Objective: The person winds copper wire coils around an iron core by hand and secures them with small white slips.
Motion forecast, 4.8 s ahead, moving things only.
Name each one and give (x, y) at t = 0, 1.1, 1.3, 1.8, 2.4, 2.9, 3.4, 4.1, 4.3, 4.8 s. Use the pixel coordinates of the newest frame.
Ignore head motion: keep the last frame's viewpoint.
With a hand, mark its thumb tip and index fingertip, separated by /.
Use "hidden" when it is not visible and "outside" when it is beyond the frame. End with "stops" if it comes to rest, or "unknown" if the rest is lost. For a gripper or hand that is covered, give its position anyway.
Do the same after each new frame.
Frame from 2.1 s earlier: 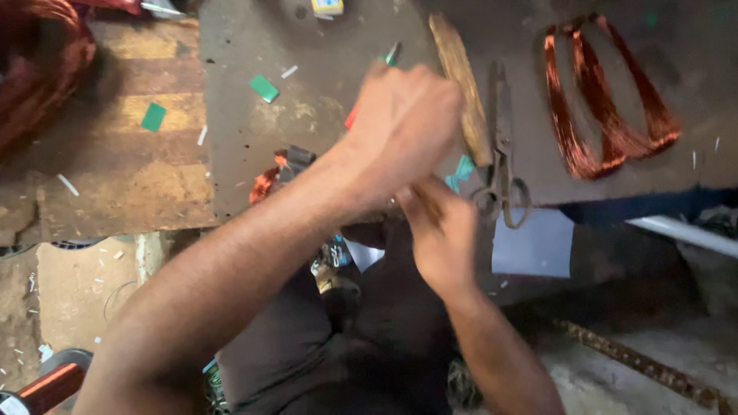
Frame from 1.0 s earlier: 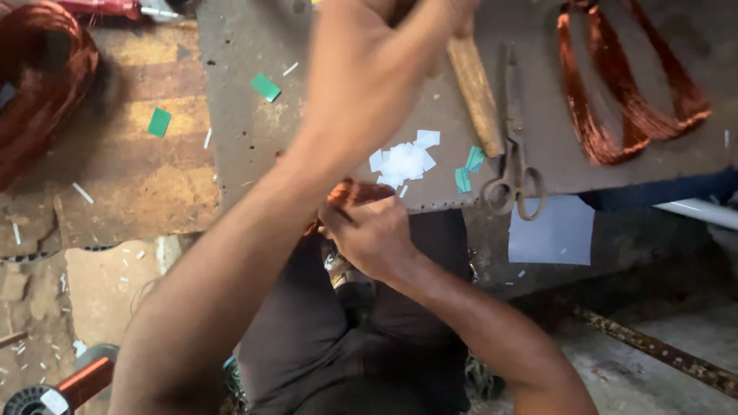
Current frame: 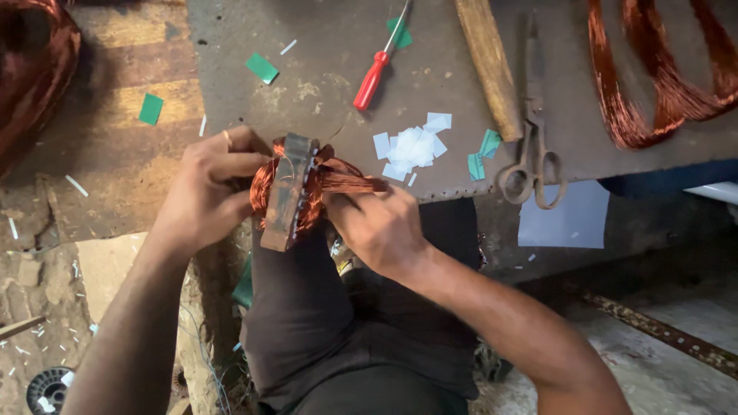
iron core with copper windings: (288, 193) (282, 194) (280, 191) (281, 191) (276, 193) (281, 189) (276, 188) (276, 191) (272, 193) (268, 181)
loose copper wire coil: (346, 181) (342, 170) (342, 172) (337, 166) (331, 164) (331, 156) (330, 163) (328, 162) stops
left hand: (277, 190)/(285, 167) (280, 195)/(288, 174) (268, 188)/(279, 170) (261, 181)/(259, 174) (239, 187)/(258, 157) (241, 185)/(263, 145) (246, 186)/(261, 152) (249, 193)/(267, 146) (246, 193)/(263, 150) (244, 195)/(248, 160)
right hand: (333, 207)/(328, 194) (322, 203)/(337, 200) (317, 199)/(325, 188) (321, 197)/(327, 188) (318, 200)/(320, 186) (334, 201)/(319, 179) (315, 189)/(333, 195) (311, 184)/(334, 189) (309, 184)/(324, 187) (273, 249)/(283, 214)

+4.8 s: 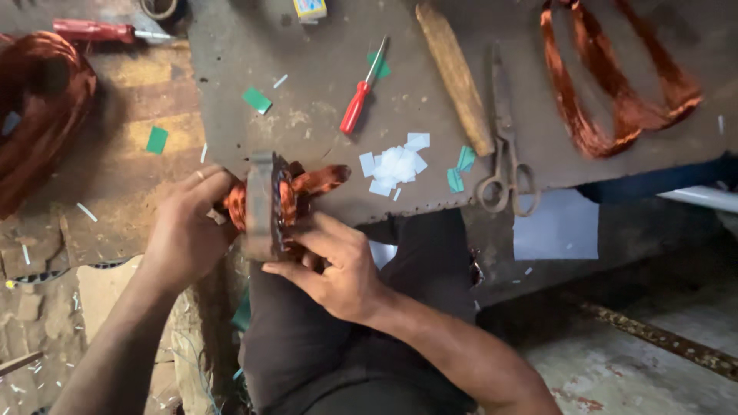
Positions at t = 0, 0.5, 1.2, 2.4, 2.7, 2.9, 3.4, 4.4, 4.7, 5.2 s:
iron core with copper windings: (264, 205) (278, 191) (283, 196) (282, 201) (278, 200) (282, 200) (283, 201) (279, 203) (277, 205) (286, 204)
loose copper wire coil: (319, 180) (322, 205) (320, 232) (334, 231) (322, 241) (325, 243) (324, 240) (324, 232) (322, 234) (341, 232)
left hand: (243, 219)/(246, 187) (237, 188)/(240, 144) (238, 197)/(267, 163) (248, 211)/(277, 178) (250, 212)/(281, 179) (248, 212)/(279, 171) (260, 201)/(285, 176) (266, 198)/(268, 175) (279, 199)/(286, 160) (256, 194)/(282, 159)
right hand: (270, 266)/(279, 234) (335, 192)/(340, 165) (325, 198)/(321, 179) (352, 221)/(350, 206) (325, 214)/(320, 198) (321, 211)/(314, 193) (319, 208)/(316, 196) (320, 203)/(319, 192) (326, 211)/(317, 194) (367, 215)/(354, 200)

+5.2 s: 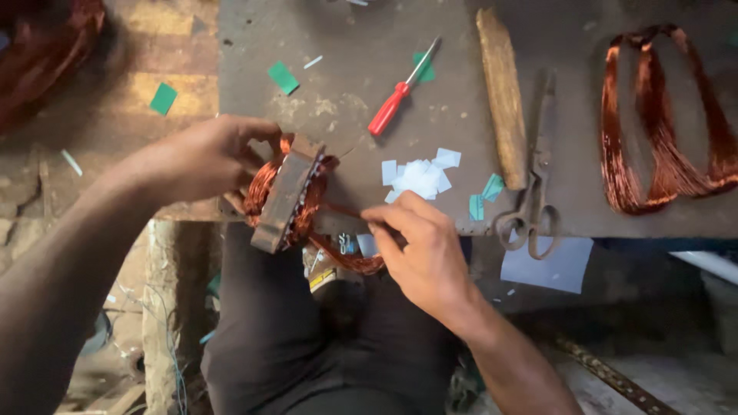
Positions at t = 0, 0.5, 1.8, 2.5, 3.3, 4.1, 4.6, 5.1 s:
iron core with copper windings: (288, 194) (282, 184) (262, 196) (260, 201) (276, 206) stops
loose copper wire coil: (344, 240) (333, 237) (343, 196) (345, 193) (322, 189) (315, 181) stops
left hand: (257, 178)/(291, 141) (266, 176)/(287, 143) (284, 177)/(293, 137) (286, 180)/(298, 143) (279, 179)/(287, 126) (275, 218)/(299, 186) (269, 202)/(283, 185) (259, 201)/(283, 173)
right hand: (375, 225)/(365, 207) (357, 238)/(351, 213) (391, 217)/(377, 206) (393, 202)/(371, 196) (320, 228)/(312, 216) (315, 231)/(304, 213) (318, 218)/(314, 202) (321, 217)/(316, 203)

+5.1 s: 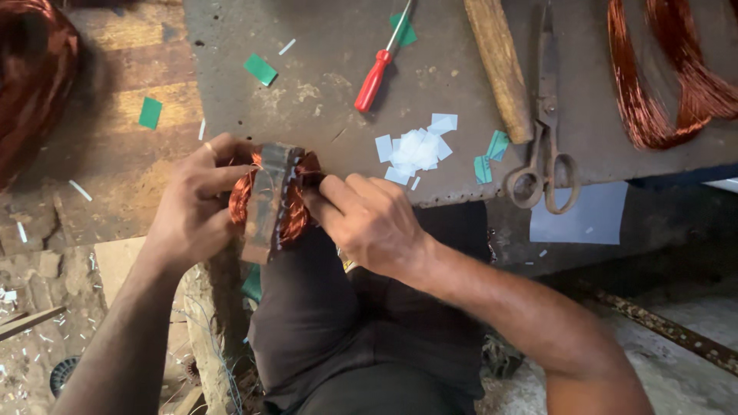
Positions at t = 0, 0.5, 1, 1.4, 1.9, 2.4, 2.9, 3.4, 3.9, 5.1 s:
left hand: (257, 202)/(276, 171) (266, 198)/(276, 173) (262, 193)/(271, 167) (256, 194)/(263, 168) (239, 204)/(253, 165) (251, 194)/(266, 165) (245, 195)/(262, 170) (275, 188)/(260, 142) (278, 195)/(283, 140) (337, 307)/(336, 288)
right hand: (320, 209)/(313, 196) (315, 206)/(318, 200) (306, 204)/(305, 183) (302, 206)/(302, 187) (303, 204)/(301, 188) (305, 204)/(299, 183) (306, 205)/(302, 184) (313, 200)/(305, 189) (317, 228)/(305, 211) (354, 305)/(356, 289)

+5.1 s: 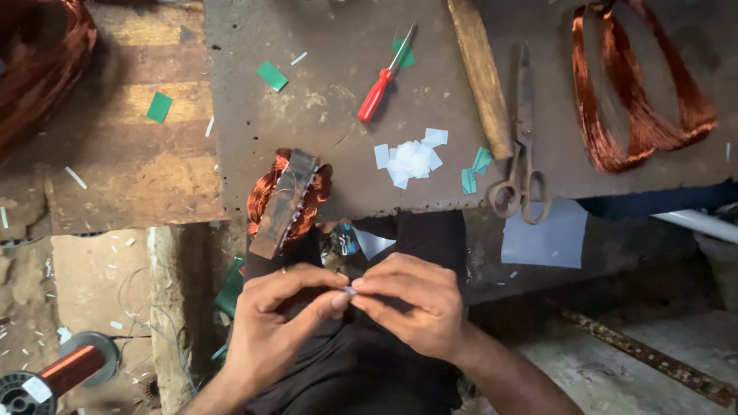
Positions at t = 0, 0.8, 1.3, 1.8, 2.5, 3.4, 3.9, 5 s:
left hand: (341, 300)/(341, 282) (198, 231)/(199, 228) (278, 184)/(276, 144) (276, 190)/(289, 152) (274, 193)/(286, 152) (274, 188)/(283, 151) (282, 188)/(302, 131) (259, 190)/(284, 158)
right hand: (358, 297)/(362, 281) (320, 211)/(322, 200) (322, 211)/(318, 198) (319, 208)/(317, 196) (326, 208)/(328, 204) (332, 215)/(311, 197) (333, 218)/(323, 208) (312, 187)/(319, 168)

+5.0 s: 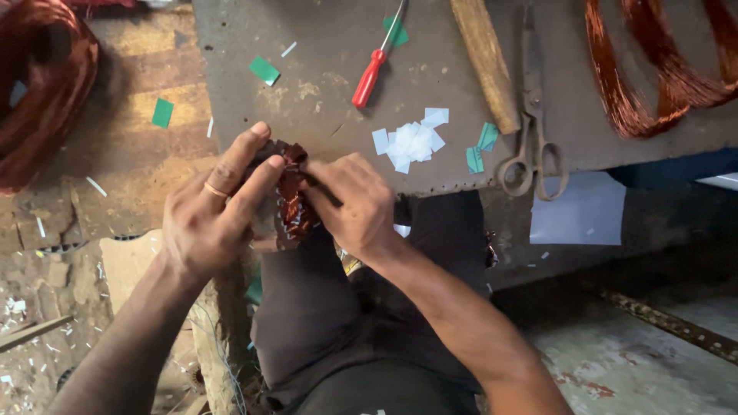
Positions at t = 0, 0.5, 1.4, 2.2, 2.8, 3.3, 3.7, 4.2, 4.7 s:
iron core with copper windings: (277, 196) (273, 194) (283, 197) (282, 198) (289, 201) (299, 180) (294, 178) (303, 188) (300, 191)
left hand: (257, 189)/(275, 155) (256, 180)/(257, 155) (247, 189)/(289, 139) (275, 172)/(279, 139) (256, 172)/(267, 126) (297, 184)/(308, 106) (294, 194)/(310, 78) (278, 167)/(295, 170) (292, 176)/(304, 192)
right hand: (308, 181)/(312, 162) (305, 177)/(305, 158) (312, 182)/(322, 137) (313, 169)/(308, 133) (331, 242)/(329, 217) (356, 195)/(340, 182) (321, 176)/(309, 110) (331, 200)/(345, 177) (329, 216)/(332, 198)

